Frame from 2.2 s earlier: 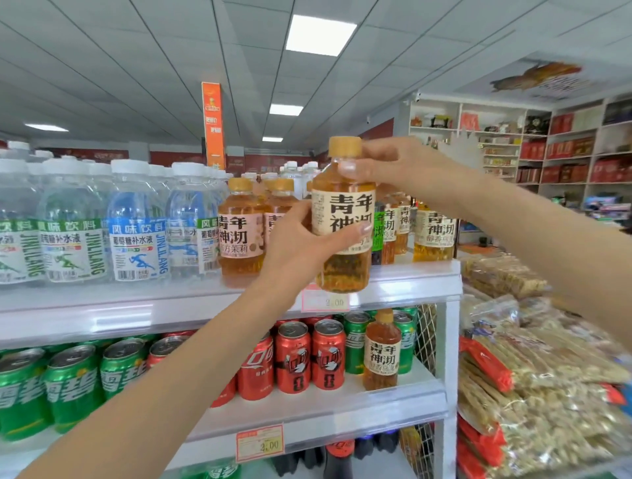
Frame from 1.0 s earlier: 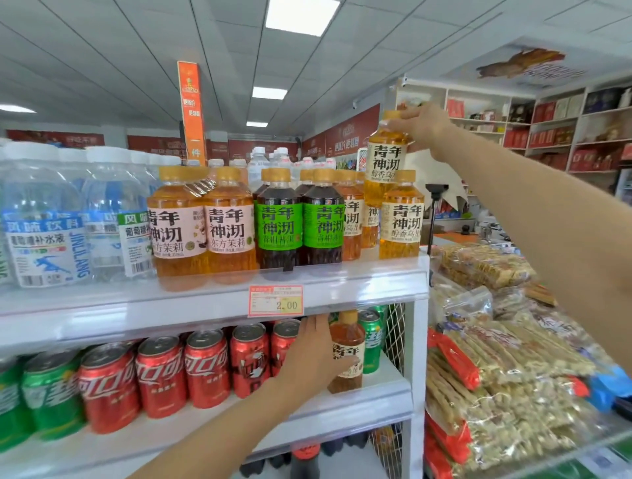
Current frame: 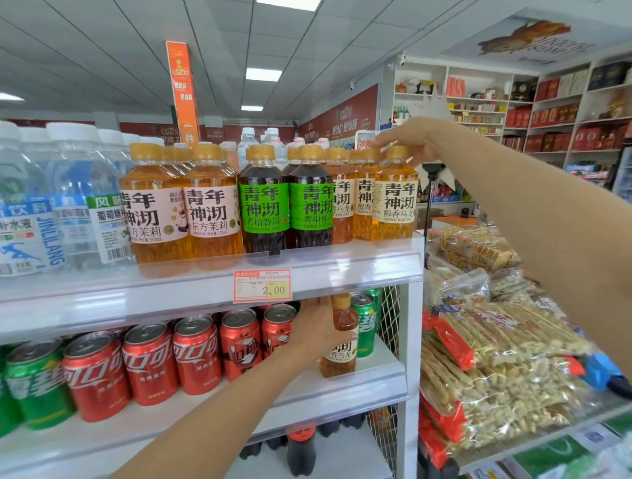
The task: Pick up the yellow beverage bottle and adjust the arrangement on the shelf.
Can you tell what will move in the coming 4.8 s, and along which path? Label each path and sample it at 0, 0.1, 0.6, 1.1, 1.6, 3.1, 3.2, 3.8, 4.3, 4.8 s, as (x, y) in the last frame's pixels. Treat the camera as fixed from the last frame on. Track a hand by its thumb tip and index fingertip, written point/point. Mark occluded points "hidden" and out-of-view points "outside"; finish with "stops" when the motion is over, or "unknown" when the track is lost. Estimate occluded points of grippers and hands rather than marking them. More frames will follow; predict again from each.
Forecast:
amber tea bottle with yellow cap and cream label: (340, 339) (340, 339) (352, 338) (385, 318) (367, 171) (356, 199) (356, 199) (355, 197) (356, 204) (356, 204)
left hand: (358, 333)/(334, 282) (358, 334)/(336, 282) (371, 343)/(349, 297) (424, 314)/(395, 263) (371, 201)/(347, 111) (286, 192)/(270, 132) (312, 182)/(297, 121) (379, 173)/(360, 135) (384, 161)/(370, 126) (250, 427)/(247, 387)
right hand: (367, 146)/(375, 148) (383, 129)/(389, 129) (389, 275)/(377, 260) (372, 274)/(379, 251) (355, 102)/(368, 109) (383, 123)/(387, 120) (392, 132)/(396, 129) (392, 158)/(392, 150) (387, 142)/(396, 123) (279, 403)/(272, 376)

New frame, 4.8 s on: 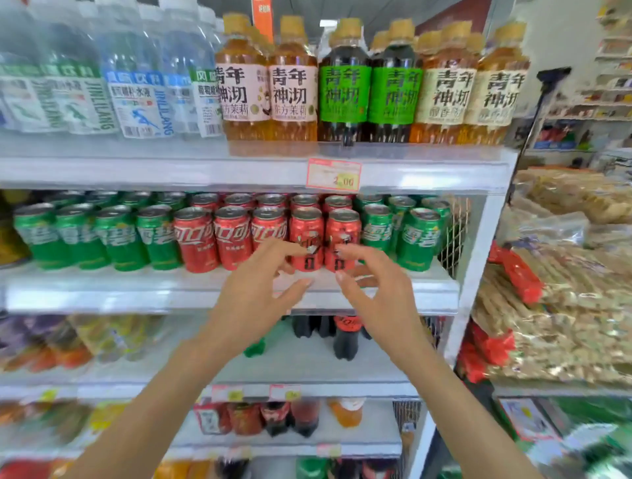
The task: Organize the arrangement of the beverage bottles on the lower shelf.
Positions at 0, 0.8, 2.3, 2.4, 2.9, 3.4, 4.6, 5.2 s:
left hand: (312, 281)/(312, 254) (119, 448)/(126, 423) outside outside outside outside outside outside
right hand: (337, 273)/(334, 250) (210, 432)/(203, 411) outside outside outside outside outside outside

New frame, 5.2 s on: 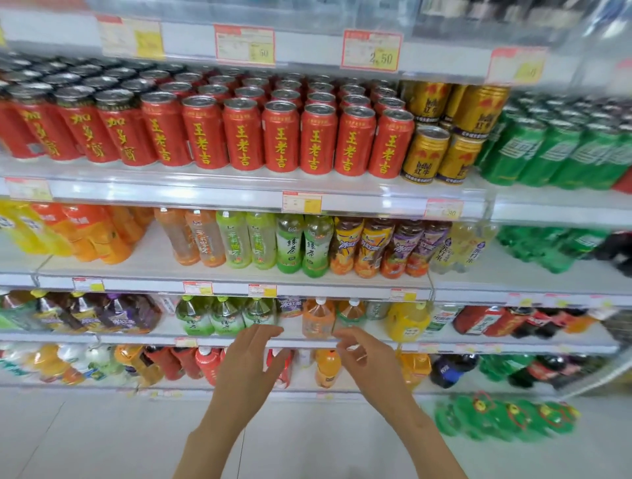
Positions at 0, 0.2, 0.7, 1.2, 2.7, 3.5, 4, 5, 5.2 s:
left hand: (285, 349)/(283, 332) (284, 348)/(282, 330) (249, 334)/(246, 318) (164, 398)/(164, 380) outside outside outside outside outside
right hand: (339, 348)/(331, 334) (336, 347)/(327, 334) (304, 330)/(294, 317) (235, 373)/(225, 358) outside outside outside outside outside

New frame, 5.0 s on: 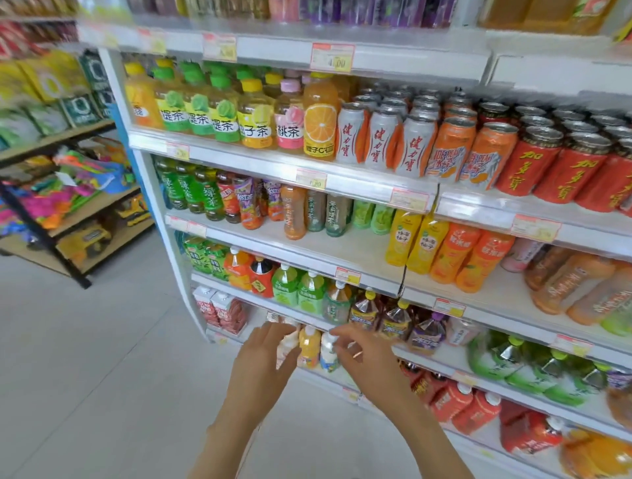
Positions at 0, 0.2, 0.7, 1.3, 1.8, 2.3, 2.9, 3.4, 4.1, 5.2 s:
left hand: (297, 349)/(297, 332) (271, 351)/(268, 333) (228, 336)/(225, 319) (209, 292)/(209, 280) (188, 239)/(189, 229) (162, 236)/(167, 226) (148, 145)/(152, 132) (173, 114)/(164, 67) (178, 117)/(167, 67) (258, 139)/(253, 83)
right hand: (335, 346)/(325, 335) (311, 339)/(303, 328) (272, 310)/(264, 302) (250, 272)/(245, 266) (234, 233)/(229, 229) (209, 233)/(208, 226) (199, 148)/(203, 139) (217, 105)/(223, 70) (215, 107)/(225, 67) (278, 144)/(286, 132)

